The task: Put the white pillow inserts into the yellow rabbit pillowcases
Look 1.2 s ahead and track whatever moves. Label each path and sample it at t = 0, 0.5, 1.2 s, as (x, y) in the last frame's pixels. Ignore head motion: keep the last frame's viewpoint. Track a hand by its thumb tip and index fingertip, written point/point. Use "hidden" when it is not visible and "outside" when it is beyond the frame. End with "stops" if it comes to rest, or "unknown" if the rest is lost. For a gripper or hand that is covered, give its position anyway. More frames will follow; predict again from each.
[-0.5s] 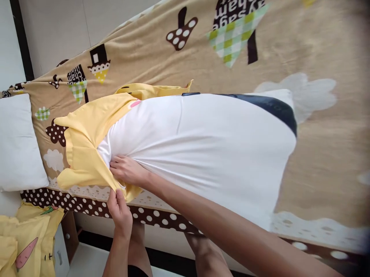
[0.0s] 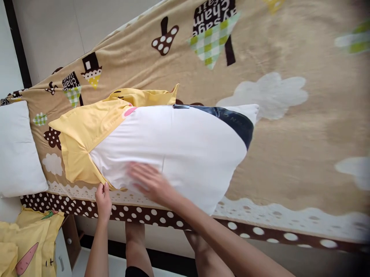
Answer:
white pillow insert with navy band: (173, 150) (187, 161) (205, 186)
yellow rabbit pillowcase: (84, 135) (87, 136) (139, 113)
left hand: (106, 182)/(109, 190) (172, 127)/(183, 125) (260, 172)/(287, 172)
right hand: (139, 180)/(132, 170) (221, 225)/(200, 221) (281, 218)/(230, 193)

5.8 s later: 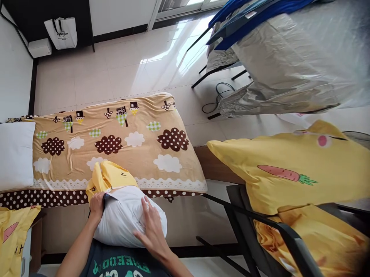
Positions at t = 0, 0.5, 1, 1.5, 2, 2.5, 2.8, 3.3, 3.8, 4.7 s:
white pillow insert with navy band: (128, 218) (117, 208) (118, 206) (121, 206) (115, 190) (113, 173) (117, 169) (113, 162) (113, 163) (111, 156)
yellow rabbit pillowcase: hidden (113, 174) (112, 172) (114, 172) (110, 162) (109, 150) (109, 148) (110, 178) (110, 182) (110, 177)
right hand: (129, 224)/(137, 199) (105, 200)/(104, 196) unknown

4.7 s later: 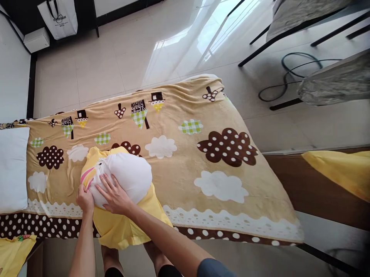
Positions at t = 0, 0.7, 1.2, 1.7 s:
white pillow insert with navy band: (121, 181) (113, 193) (108, 199) (105, 188)
yellow rabbit pillowcase: (121, 219) (138, 209) (140, 205) (132, 198)
left hand: (86, 191)/(88, 194) (82, 195)/(83, 194) (104, 169)/(104, 170) (107, 161)/(106, 163)
right hand: (102, 203)/(96, 184) (119, 194)/(119, 178) (105, 201)/(103, 189) (105, 175)/(103, 164)

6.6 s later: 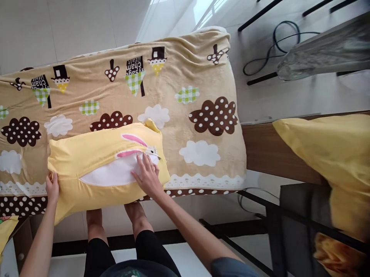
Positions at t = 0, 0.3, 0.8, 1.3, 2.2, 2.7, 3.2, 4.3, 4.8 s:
white pillow insert with navy band: (113, 171) (113, 173) (110, 176) (102, 174) (102, 162) (114, 142) (131, 146) (104, 169) (104, 168)
yellow rabbit pillowcase: (104, 163) (107, 162) (106, 166) (93, 165) (95, 154) (119, 141) (121, 142) (102, 151) (105, 150)
left hand: (56, 173)/(53, 172) (63, 189)/(63, 188) (53, 192)/(56, 192) unknown
right hand: (135, 170)/(136, 156) (114, 179)/(113, 164) (125, 180)/(123, 171) (130, 184)/(136, 186) (155, 170)/(148, 169) (173, 157)/(164, 158) (180, 165)/(175, 164) (161, 177)/(167, 183) (167, 182)/(175, 189)

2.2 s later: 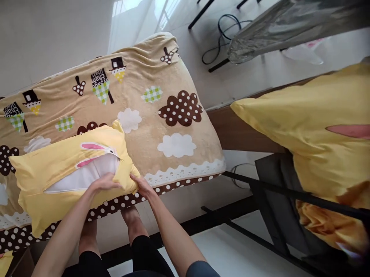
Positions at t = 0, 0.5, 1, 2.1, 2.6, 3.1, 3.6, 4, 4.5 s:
white pillow insert with navy band: (81, 177) (84, 158) (101, 158) (86, 183) stops
yellow rabbit pillowcase: (72, 171) (90, 156) (90, 156) (83, 165) (84, 163) (84, 163) (86, 165) (85, 164) (89, 163)
left hand: (122, 189)/(119, 183) (109, 163)/(107, 162) (114, 174)/(118, 175) (136, 181)/(138, 186) (130, 177)/(134, 174) (129, 170)/(132, 171) unknown
right hand: (131, 175)/(127, 174) (144, 159)/(139, 161) (153, 164)/(149, 164) (136, 180)/(141, 186) (141, 185)/(147, 190) (134, 172)/(139, 163) (143, 180)/(141, 180) (138, 177)/(138, 176) (144, 181)/(142, 181)

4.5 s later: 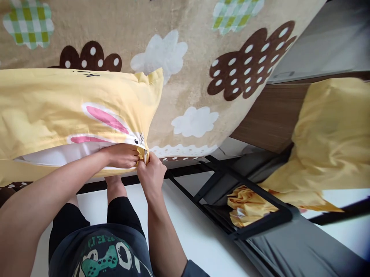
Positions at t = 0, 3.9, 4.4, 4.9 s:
white pillow insert with navy band: (64, 155) (68, 147) (66, 158) (62, 158)
yellow rabbit pillowcase: (69, 123) (79, 121) (75, 132) (68, 137)
right hand: (144, 161)/(142, 161) (152, 137)/(142, 134) (149, 146)/(144, 155) (130, 154)/(121, 158)

